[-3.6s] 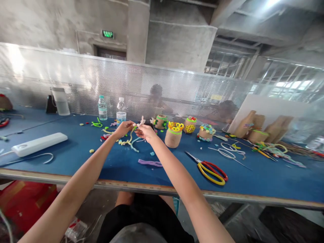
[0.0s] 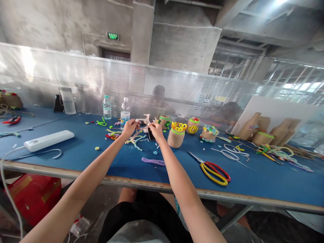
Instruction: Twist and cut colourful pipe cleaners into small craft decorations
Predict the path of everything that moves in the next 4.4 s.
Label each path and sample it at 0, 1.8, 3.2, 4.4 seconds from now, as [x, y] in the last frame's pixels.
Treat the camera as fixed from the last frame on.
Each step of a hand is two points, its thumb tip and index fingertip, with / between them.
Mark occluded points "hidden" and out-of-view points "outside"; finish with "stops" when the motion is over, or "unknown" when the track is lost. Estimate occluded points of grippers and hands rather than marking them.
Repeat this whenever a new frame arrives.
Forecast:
pale pink pipe cleaner: [147, 122] [153, 119] [152, 116] [153, 113]
beige pipe cleaner with green tip: [138, 122] [97, 129] stops
left hand: [138, 121]/[140, 124] [132, 114]/[133, 116] [143, 124]/[143, 125] [141, 125]/[144, 125]
right hand: [148, 125]/[147, 127] [152, 121]/[153, 123] [143, 126]/[144, 128] [142, 125]/[142, 127]

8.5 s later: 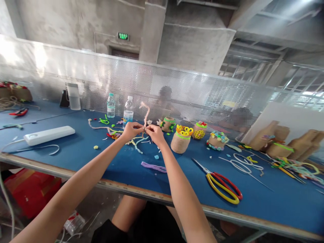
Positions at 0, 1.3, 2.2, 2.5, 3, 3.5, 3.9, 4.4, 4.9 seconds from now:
pale pink pipe cleaner: [147, 115] [149, 115] [154, 116] [141, 120] [141, 121] [146, 126] [141, 122] [142, 122] [143, 126]

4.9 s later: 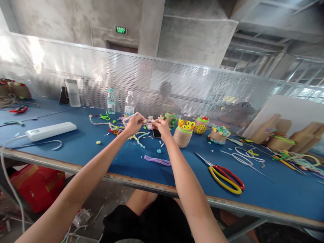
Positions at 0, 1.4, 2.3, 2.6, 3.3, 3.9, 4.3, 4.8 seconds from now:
left hand: [144, 121]/[145, 123] [143, 127]/[145, 128] [141, 127]/[145, 121] [138, 122]/[142, 122] [142, 128]/[147, 122] [139, 121]/[146, 119] [145, 123]/[146, 127] [139, 116]/[140, 121]
right hand: [151, 120]/[152, 124] [151, 124]/[150, 124] [151, 123]/[150, 124] [147, 126]/[148, 126] [152, 125]/[150, 127] [149, 126]/[148, 125] [155, 124]/[153, 124] [161, 124]/[158, 125]

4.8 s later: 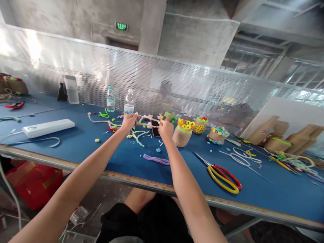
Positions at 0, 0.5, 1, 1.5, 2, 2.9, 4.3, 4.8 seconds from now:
pale pink pipe cleaner: [149, 121] [145, 123] [145, 122] [146, 122] [144, 122] [136, 131] [127, 119] [150, 127]
left hand: [138, 115]/[139, 120] [145, 119]/[144, 123] [139, 114]/[143, 116] [138, 113]/[138, 116] [135, 111]/[133, 114] [134, 106]/[133, 114] unknown
right hand: [160, 123]/[157, 124] [148, 126]/[144, 124] [145, 124]/[145, 125] [148, 120]/[147, 123] [150, 121]/[148, 124] [137, 133]/[138, 130] [130, 128]/[129, 136] [166, 126]/[160, 132]

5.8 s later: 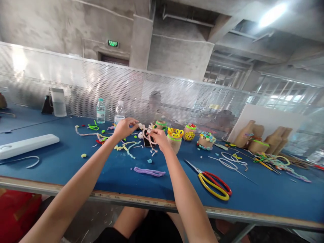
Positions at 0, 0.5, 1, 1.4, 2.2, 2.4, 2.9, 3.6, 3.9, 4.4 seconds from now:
pale pink pipe cleaner: [145, 133] [147, 136] [145, 137] [147, 142] [150, 140] [148, 139] [150, 138] [143, 137] [143, 138] hidden
left hand: [138, 124]/[137, 127] [147, 130]/[149, 131] [147, 123]/[149, 125] [149, 128]/[149, 126] [150, 134]/[151, 135] [147, 131]/[148, 128] [149, 132]/[151, 131] outside outside [175, 119]/[173, 109]
right hand: [146, 131]/[148, 135] [145, 132]/[145, 135] [147, 133]/[145, 137] [140, 138]/[144, 143] [148, 130]/[151, 139] [150, 129]/[145, 139] [152, 130]/[148, 133] [152, 133]/[147, 133] [152, 133]/[147, 132] [171, 125]/[157, 130]

